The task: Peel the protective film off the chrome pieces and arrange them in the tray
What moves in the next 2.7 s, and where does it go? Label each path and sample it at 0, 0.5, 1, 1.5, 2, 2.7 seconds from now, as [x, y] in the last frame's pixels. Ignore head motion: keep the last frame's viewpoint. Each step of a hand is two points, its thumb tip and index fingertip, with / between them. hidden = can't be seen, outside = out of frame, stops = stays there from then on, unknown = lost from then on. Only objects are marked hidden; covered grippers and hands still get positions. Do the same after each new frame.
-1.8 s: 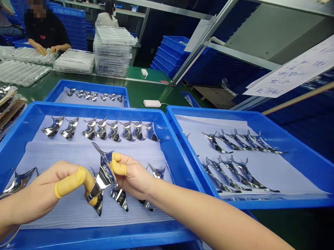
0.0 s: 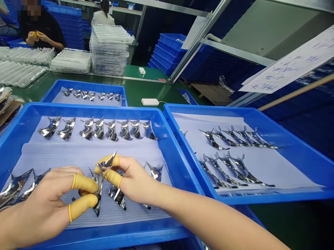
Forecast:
curved chrome piece: [101, 177] [91, 183] [50, 193] [45, 214] stops
curved chrome piece: [97, 207] [97, 207] [97, 207] [93, 207] [101, 207] [71, 186]
left hand: [93, 196]/[96, 197] [90, 175]/[85, 184] [56, 188]/[47, 191] [107, 171]/[100, 170] [96, 161]/[96, 161] [84, 161]/[90, 161]
right hand: [100, 172]/[95, 177] [93, 180]/[99, 178] [98, 175]/[99, 183] [96, 170]/[105, 173] [107, 159]/[106, 164] [92, 198]/[95, 198]

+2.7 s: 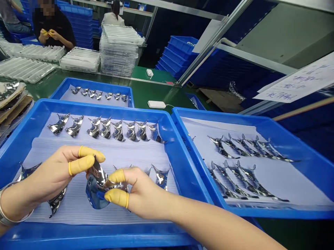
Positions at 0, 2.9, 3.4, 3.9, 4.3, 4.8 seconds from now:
curved chrome piece: [99, 184] [119, 172] [119, 171] [114, 174] [110, 173] [113, 172]
left hand: [98, 160]/[102, 160] [99, 184]/[95, 202] unknown
right hand: [102, 197]/[104, 197] [125, 167]/[125, 169] [124, 162]/[125, 167] [111, 171]/[112, 171] [116, 164]/[120, 169] [114, 165]/[121, 171]

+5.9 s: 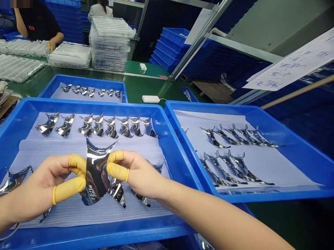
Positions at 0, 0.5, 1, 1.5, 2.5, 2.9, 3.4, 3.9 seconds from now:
curved chrome piece: [97, 172] [97, 170] [91, 185] [77, 190] [70, 208] stops
curved chrome piece: [117, 192] [117, 192] [117, 192] [115, 189] [93, 171] [99, 176] [102, 184] [99, 180]
left hand: [88, 185]/[91, 183] [85, 188]/[92, 188] [89, 179]/[82, 191] [76, 189]/[72, 197] [91, 167]/[87, 174] [89, 178]/[94, 185] [90, 180]/[92, 187] [91, 179]/[96, 189]
right hand: [102, 167]/[106, 170] [101, 168]/[97, 173] [94, 176]/[96, 178] [110, 174]/[113, 169] [99, 173]/[99, 164] [100, 189]/[101, 193] [100, 189]/[99, 197] [100, 195]/[105, 200]

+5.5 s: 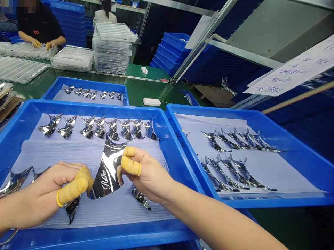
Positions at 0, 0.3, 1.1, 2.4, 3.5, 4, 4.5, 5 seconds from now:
curved chrome piece: [108, 172] [106, 176] [96, 176] [103, 173] [94, 179] [82, 195] [100, 201] [90, 214]
curved chrome piece: [141, 199] [141, 199] [141, 199] [141, 199] [141, 199] [141, 199] [145, 208] [108, 168]
left hand: [90, 177]/[75, 205] [82, 187]/[88, 212] [92, 170]/[95, 180] [89, 171]/[92, 174] [89, 185]/[88, 191] [92, 180]/[77, 192] [100, 198]/[93, 205] [105, 174]/[106, 165]
right hand: [120, 159]/[123, 165] [114, 160]/[119, 166] [105, 166]/[112, 173] [110, 168]/[106, 175] [99, 177]/[105, 180] [104, 178]/[101, 180] [124, 200]/[126, 187] [116, 185]/[123, 180]

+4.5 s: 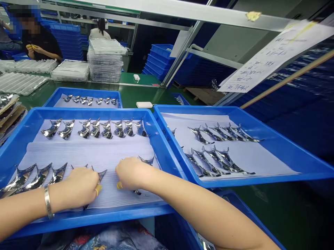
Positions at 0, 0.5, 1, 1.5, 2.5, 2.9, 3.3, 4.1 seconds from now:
curved chrome piece: [96, 182] [88, 187] stops
curved chrome piece: [135, 189] [100, 149] [92, 151] [96, 155] [98, 149] stops
left hand: [97, 186]/[91, 190] [100, 161]/[101, 157] [94, 164]/[98, 164] [95, 166]/[102, 163] [95, 174]/[101, 160] [92, 184]/[103, 162] [94, 181]/[104, 167] [93, 180]/[93, 186]
right hand: [118, 187]/[120, 177] [108, 169]/[113, 162] [100, 168]/[99, 167] [98, 172]/[98, 174] [103, 160]/[100, 164] [103, 151]/[109, 157] [104, 150]/[110, 153] [107, 142]/[112, 151]

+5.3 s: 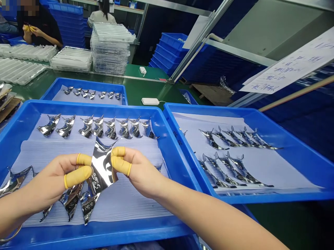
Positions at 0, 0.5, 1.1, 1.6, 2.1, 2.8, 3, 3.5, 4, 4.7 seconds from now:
curved chrome piece: [103, 169] [104, 168] [102, 165] [100, 167] [101, 167] [122, 193] [114, 204] [114, 204] [114, 204] [118, 200]
curved chrome piece: [159, 167] [159, 167] [159, 167] [159, 167] [159, 167] [159, 167] [159, 167] [159, 179] [86, 166] [65, 153]
left hand: [93, 168]/[102, 169] [98, 167]/[103, 169] [92, 188]/[97, 186] [90, 189]/[90, 189] [90, 177]/[95, 175] [88, 164]/[91, 172] [87, 167]/[90, 173] [87, 170]/[92, 169] [94, 181]/[96, 175] [88, 169]/[89, 165]
right hand: [104, 159]/[110, 166] [107, 164]/[104, 166] [101, 166]/[104, 167] [99, 171]/[103, 169] [105, 170]/[109, 172] [122, 187]/[126, 193] [134, 174]/[140, 177] [154, 171]/[156, 177] [99, 166]/[100, 174] [116, 176]/[119, 178]

